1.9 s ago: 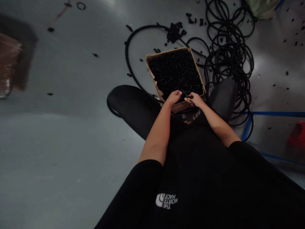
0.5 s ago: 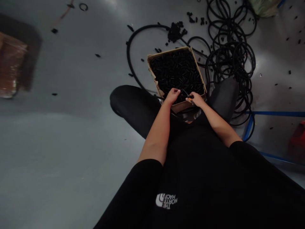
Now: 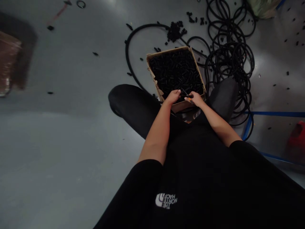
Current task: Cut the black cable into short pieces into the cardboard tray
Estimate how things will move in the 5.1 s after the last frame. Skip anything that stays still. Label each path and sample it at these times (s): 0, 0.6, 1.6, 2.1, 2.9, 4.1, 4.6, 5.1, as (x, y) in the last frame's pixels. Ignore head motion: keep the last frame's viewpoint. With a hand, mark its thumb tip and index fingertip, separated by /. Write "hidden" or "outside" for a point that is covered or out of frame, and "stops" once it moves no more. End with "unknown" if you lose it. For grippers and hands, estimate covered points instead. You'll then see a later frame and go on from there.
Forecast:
left hand: (183, 90)/(181, 95) (185, 93)/(183, 98) (185, 94)/(182, 94) (184, 92)/(182, 96) (178, 85)/(177, 89) (184, 91)/(182, 97) (179, 88)/(175, 89) (184, 92)/(181, 94)

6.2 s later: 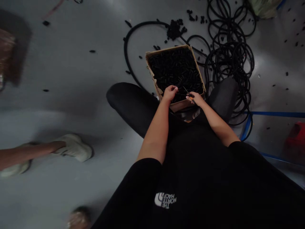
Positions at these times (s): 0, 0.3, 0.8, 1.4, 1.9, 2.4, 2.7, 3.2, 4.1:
left hand: (178, 88)/(177, 89) (180, 91)/(179, 90) (180, 90)/(179, 90) (181, 88)/(178, 87) (184, 91)/(183, 93) (180, 88)/(179, 91) (182, 90)/(180, 89) (185, 94)/(185, 93) (183, 90)/(181, 88)

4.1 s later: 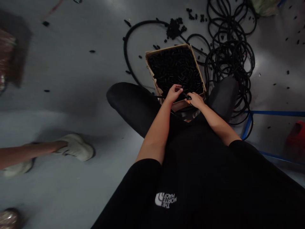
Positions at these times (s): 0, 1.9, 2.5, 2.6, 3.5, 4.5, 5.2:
long black cable: (179, 90) (178, 90) (181, 91) (183, 93) (179, 90) (177, 89) (183, 95)
left hand: (182, 90)/(180, 88) (181, 90)/(179, 91) (183, 92)/(182, 91) (184, 93)/(184, 94) (181, 90)/(181, 90) (182, 88)/(180, 89) (182, 92)/(183, 95)

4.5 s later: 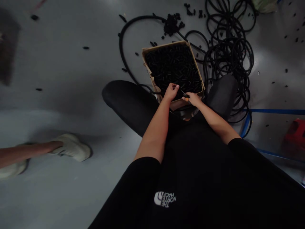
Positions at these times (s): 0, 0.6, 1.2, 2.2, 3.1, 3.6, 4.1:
long black cable: (176, 87) (182, 93) (182, 93) (174, 87) (181, 91) (181, 93) (182, 94)
left hand: (181, 86)/(179, 87) (181, 91)/(181, 94) (182, 92)/(182, 94) (180, 85)/(177, 85) (184, 92)/(184, 91) (180, 90)/(181, 92) (182, 94)/(184, 95)

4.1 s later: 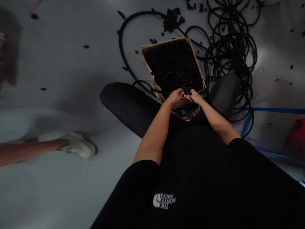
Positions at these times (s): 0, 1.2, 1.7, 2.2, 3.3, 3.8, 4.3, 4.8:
scissors with black and orange handles: (188, 94) (182, 90) (170, 99) (181, 96) (189, 92) (190, 92) (186, 92) (185, 95)
long black cable: (183, 93) hidden hidden (133, 32) (182, 90) (184, 92) (179, 90) (183, 92)
right hand: (183, 96)/(189, 95) (178, 93)/(179, 91) (167, 104)/(168, 100) (179, 99)/(181, 98) (183, 94)/(190, 91) (183, 94)/(191, 93) (182, 95)/(188, 93) (183, 99)/(184, 95)

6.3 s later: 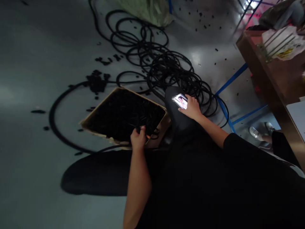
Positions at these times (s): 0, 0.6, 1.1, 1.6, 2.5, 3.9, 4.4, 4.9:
scissors with black and orange handles: (149, 135) (155, 134) (157, 133) (158, 133) stops
long black cable: (139, 130) (146, 131) (149, 129) (151, 129) stops
black smartphone: (181, 101) (182, 106) (182, 106) (180, 107) stops
left hand: (144, 127)/(145, 128) (150, 128)/(151, 129) (153, 127)/(152, 128) (155, 128)/(154, 130) stops
right hand: (180, 110)/(185, 95) (184, 115)/(184, 101) (184, 118)/(184, 99) (186, 115)/(183, 100) (185, 112)/(182, 100) (183, 112)/(180, 100) (184, 113)/(181, 101) (182, 120)/(185, 103)

